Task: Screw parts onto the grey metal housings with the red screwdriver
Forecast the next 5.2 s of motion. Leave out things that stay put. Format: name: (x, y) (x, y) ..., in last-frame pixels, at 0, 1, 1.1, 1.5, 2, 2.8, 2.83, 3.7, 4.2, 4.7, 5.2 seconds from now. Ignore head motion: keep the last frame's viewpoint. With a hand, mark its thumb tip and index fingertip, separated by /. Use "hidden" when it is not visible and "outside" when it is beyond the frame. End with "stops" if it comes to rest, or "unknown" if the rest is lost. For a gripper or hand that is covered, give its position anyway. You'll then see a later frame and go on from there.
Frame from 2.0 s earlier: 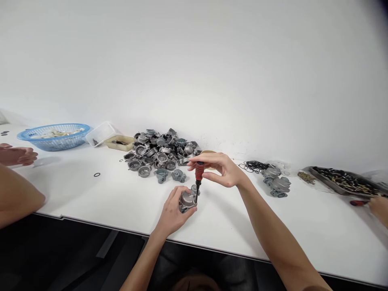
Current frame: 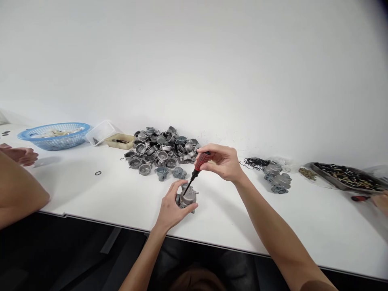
red-handled screwdriver: (195, 174) (188, 176) (188, 177) (185, 178) (185, 178) (185, 178) (185, 178) (185, 179) (185, 179) (185, 180) (188, 179)
right hand: (201, 169)/(197, 153) (191, 169)/(186, 155) (191, 169)/(186, 154) (190, 171)/(181, 155) (188, 172)/(180, 155) (183, 182)/(178, 161) (184, 181)/(178, 161) (187, 178)/(178, 160) (185, 179)/(179, 158) (187, 178)/(178, 160) (194, 174)/(183, 162)

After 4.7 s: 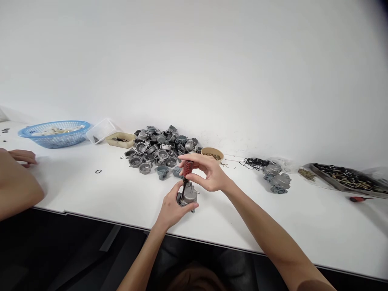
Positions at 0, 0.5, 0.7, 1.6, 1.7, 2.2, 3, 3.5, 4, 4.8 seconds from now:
red-handled screwdriver: (186, 179) (189, 178) (189, 176) (213, 180) (214, 180) (215, 179) (217, 179) (215, 177) (217, 180) (214, 181)
left hand: (195, 202)/(186, 182) (196, 204)/(185, 178) (197, 206)/(186, 179) (197, 205)/(188, 178) (198, 206)/(189, 179) (193, 202)/(189, 179) (192, 202)/(191, 182) (190, 197)/(190, 186) (193, 199)/(192, 191) (188, 200)/(188, 195)
right hand: (188, 177)/(179, 159) (195, 173)/(184, 161) (195, 171)/(186, 158) (223, 176)/(219, 164) (223, 177)/(220, 165) (224, 176)/(221, 165) (226, 174)/(225, 164) (222, 172)/(223, 169) (223, 172)/(224, 171) (220, 174)/(221, 172)

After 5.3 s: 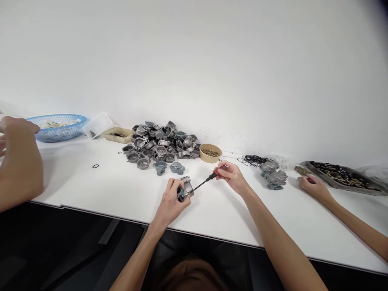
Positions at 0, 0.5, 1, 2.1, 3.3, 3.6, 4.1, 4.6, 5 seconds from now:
right hand: (218, 170)/(219, 168) (217, 170)/(219, 169) (218, 167)/(217, 171) (219, 171)/(217, 170) (217, 175)/(214, 175) (218, 169)/(216, 175) (217, 175)/(212, 167) (217, 168)/(213, 173) (218, 169)/(215, 174)

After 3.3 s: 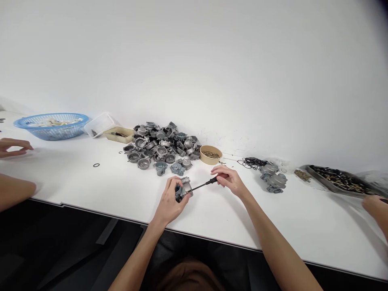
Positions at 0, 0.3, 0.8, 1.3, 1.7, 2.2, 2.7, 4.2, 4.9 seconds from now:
red-handled screwdriver: (212, 181) (212, 180) (211, 179) (211, 181) (212, 181) (212, 179) (212, 181) (211, 175) (209, 174)
grey metal housing: (184, 190) (183, 189) (183, 188) (183, 189) (183, 189) (183, 189) (183, 189) (177, 185) (175, 184)
left hand: (185, 193)/(182, 189) (187, 194)/(182, 188) (187, 194)/(182, 187) (187, 194)/(181, 188) (187, 194)/(182, 187) (187, 194)/(182, 187) (187, 194)/(183, 188) (184, 189)/(176, 184) (182, 189)/(171, 181)
right hand: (217, 177)/(214, 177) (218, 171)/(215, 176) (216, 177)/(212, 169) (217, 170)/(213, 174) (218, 170)/(214, 175) (220, 177)/(215, 174) (220, 170)/(217, 175) (219, 170)/(218, 173) (211, 177)/(210, 173)

